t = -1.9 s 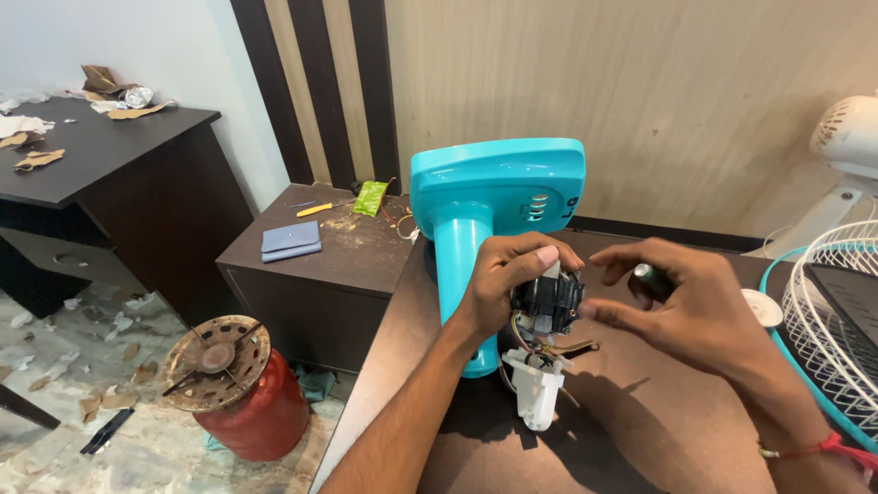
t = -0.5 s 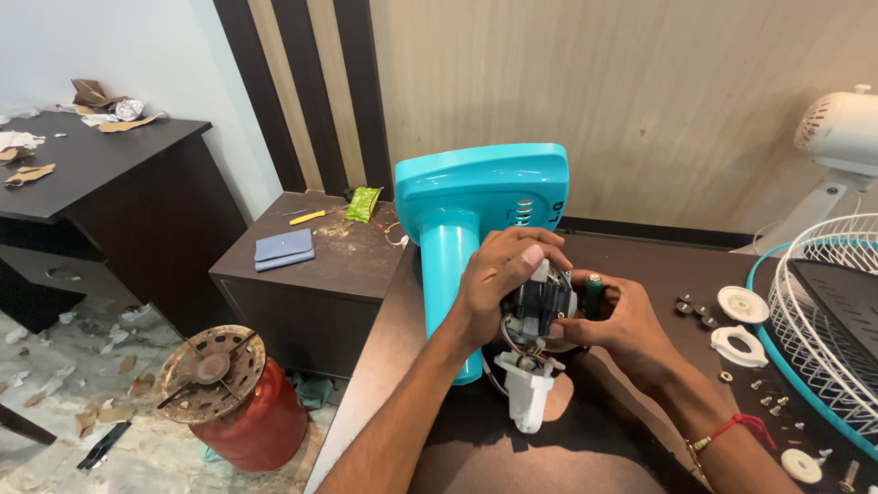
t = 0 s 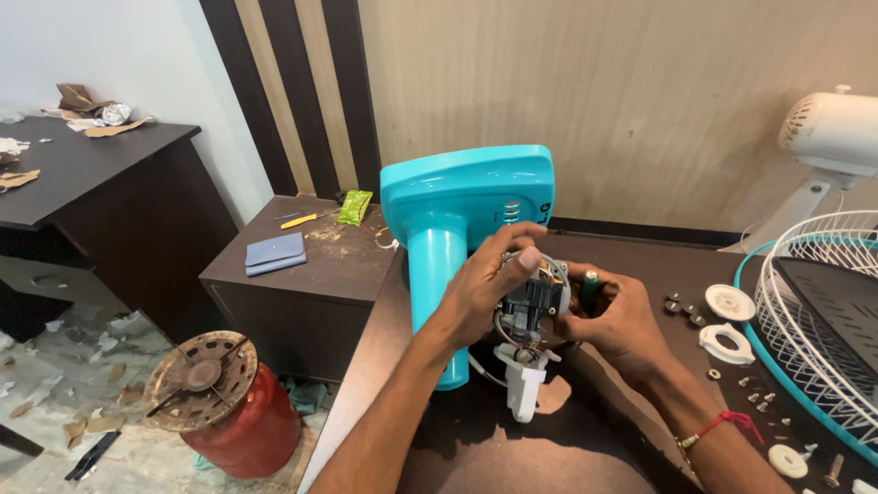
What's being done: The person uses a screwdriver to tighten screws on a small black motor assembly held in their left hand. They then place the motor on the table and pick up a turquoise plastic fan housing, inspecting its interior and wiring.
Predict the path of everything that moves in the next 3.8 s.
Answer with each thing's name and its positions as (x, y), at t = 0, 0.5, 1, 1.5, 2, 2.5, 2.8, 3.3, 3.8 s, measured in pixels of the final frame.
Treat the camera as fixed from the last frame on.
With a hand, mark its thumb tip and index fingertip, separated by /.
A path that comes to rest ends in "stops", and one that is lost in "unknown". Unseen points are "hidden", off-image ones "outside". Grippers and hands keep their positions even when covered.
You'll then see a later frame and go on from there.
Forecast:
black and silver fan motor with white bracket: (532, 305) (540, 300) (541, 300) (533, 292) stops
green-handled screwdriver: (589, 291) (600, 284) (616, 274) (696, 253) (640, 316) (627, 324) (623, 325) (618, 314) (614, 307)
left hand: (531, 253)/(542, 232) (565, 354)/(548, 223) (567, 348)/(562, 256) (562, 328)/(545, 243) (565, 326)/(548, 241) stops
right hand: (548, 321)/(543, 273) (570, 325)/(554, 260) (585, 311)/(577, 237) (665, 261)/(649, 244) (604, 316)/(601, 309) (575, 316)/(593, 304) (570, 317)/(589, 306) (577, 310)/(586, 302) (575, 320)/(631, 281)

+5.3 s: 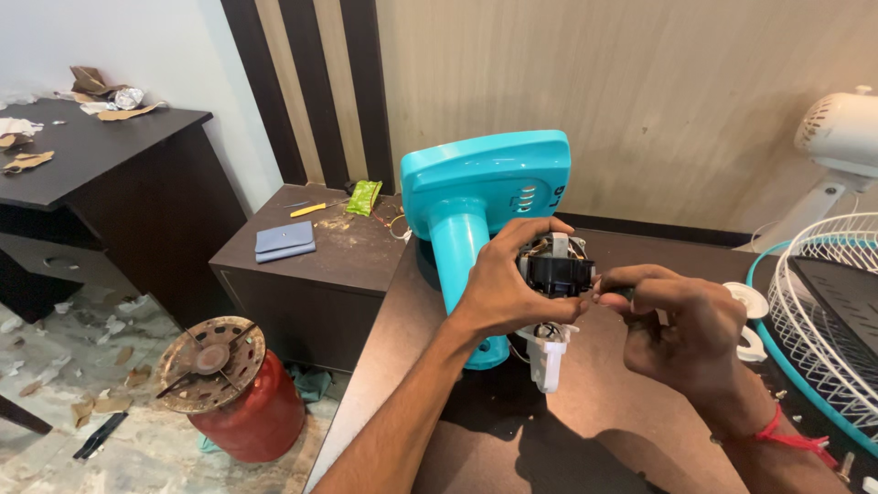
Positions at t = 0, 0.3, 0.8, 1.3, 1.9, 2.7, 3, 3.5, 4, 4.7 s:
green-handled screwdriver: (620, 292) (621, 295) (627, 284) (627, 291) (604, 278) (615, 279) (606, 280) (601, 285) (600, 282) hidden
right hand: (612, 290)/(647, 294) (609, 286)/(647, 294) (610, 286)/(651, 287) (631, 318)/(660, 326) (697, 238)/(658, 295) (718, 249)/(667, 294) (695, 255)/(663, 305) (682, 263)/(682, 310) (695, 247)/(668, 305) (675, 280)/(656, 319)

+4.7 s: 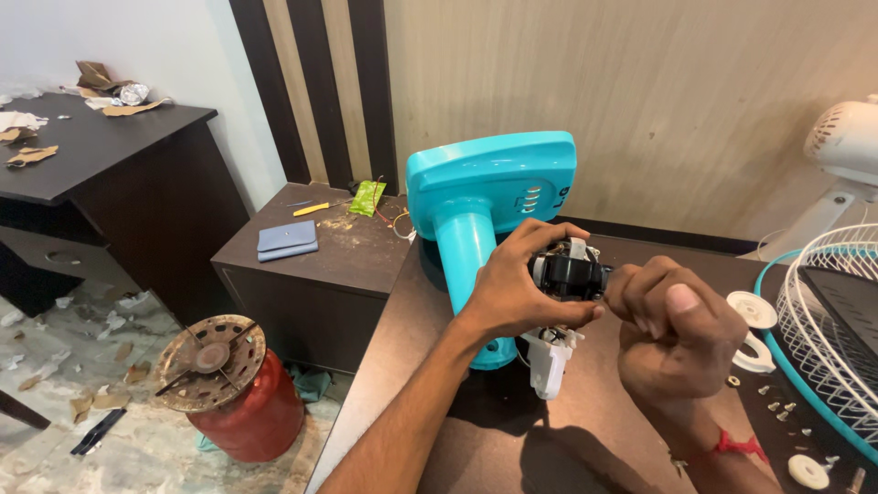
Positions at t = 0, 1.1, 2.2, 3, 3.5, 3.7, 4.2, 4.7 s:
green-handled screwdriver: hidden (620, 302) (660, 294) (655, 306) (645, 306) (645, 305) (645, 308) (644, 319)
right hand: (686, 292)/(665, 331) (703, 333)/(693, 331) (612, 284)/(678, 268) (630, 307)/(721, 300) (623, 306)/(640, 287) (635, 317)/(663, 275) (625, 312)/(685, 290) (686, 283)/(692, 337)

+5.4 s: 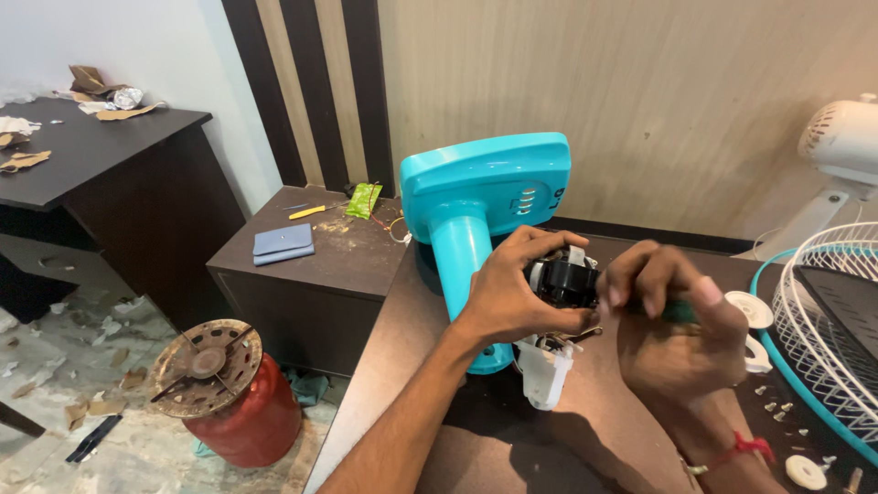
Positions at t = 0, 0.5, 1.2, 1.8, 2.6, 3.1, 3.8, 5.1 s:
black and silver fan motor with white bracket: (564, 287) (565, 288) (564, 284) (566, 287) (564, 288) (572, 293) (579, 299) (585, 304)
green-handled screwdriver: (665, 310) (629, 303) (613, 304) (667, 294) (689, 234) (734, 330) outside outside
left hand: (591, 323)/(581, 248) (596, 325)/(582, 248) (594, 322)/(581, 245) (599, 323)/(581, 248) (590, 323)/(588, 248) (597, 330)/(596, 257) (603, 336)/(603, 260) (611, 340)/(607, 266)
right hand: (721, 293)/(663, 318) (768, 271)/(695, 305) (723, 278)/(688, 342) (698, 295)/(693, 298) (681, 234)/(667, 223) (702, 336)/(714, 312) outside/(823, 492) (818, 445)/(810, 451)

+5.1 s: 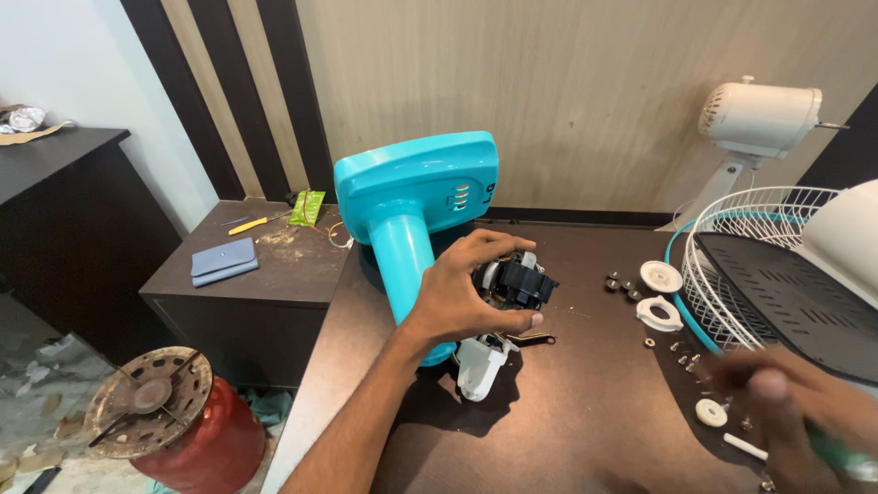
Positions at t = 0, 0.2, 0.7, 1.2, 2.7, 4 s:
black and silver fan motor with white bracket: (513, 288) (514, 287) (513, 292) (523, 295) (541, 296) (534, 298)
green-handled screwdriver: (827, 447) (719, 333) (594, 281) (609, 286) (528, 364) (565, 317)
turquoise plastic fan housing: (405, 213) (405, 213) (405, 213) (405, 213) (382, 207) (377, 179)
left hand: (538, 320)/(531, 251) (538, 322)/(530, 251) (546, 331)/(526, 256) (481, 230)/(472, 219) (423, 257)/(366, 240) (432, 234)/(334, 190)
right hand: (728, 391)/(723, 398) (650, 318)/(651, 328) (530, 281)/(575, 284) (571, 291)/(584, 294) (511, 379)/(498, 339) (527, 318)/(553, 303)

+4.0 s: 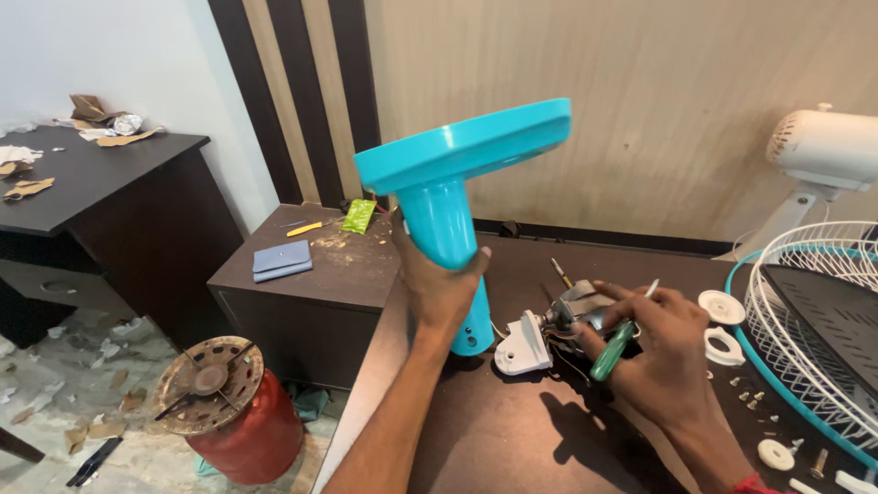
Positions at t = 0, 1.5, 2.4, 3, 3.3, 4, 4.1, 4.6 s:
black and silver fan motor with white bracket: (587, 318) (633, 307) stops
green-handled screwdriver: (619, 340) (735, 310) (704, 382) (718, 430) (710, 423) stops
turquoise plastic fan housing: (442, 195) (489, 246) (496, 274) stops
left hand: (487, 249)/(398, 202) (528, 289)/(443, 249) (475, 318)/(429, 305) (453, 324)/(433, 320) (462, 334)/(443, 334) (597, 408)/(560, 343) (535, 397)/(568, 339) (471, 337)/(455, 334)
right hand: (579, 338)/(607, 324) (696, 281)/(721, 297) (657, 381)/(661, 343) (748, 431)/(689, 381) (702, 392)/(700, 340) (642, 481)/(630, 379) outside/(581, 399) (599, 435)/(613, 388)

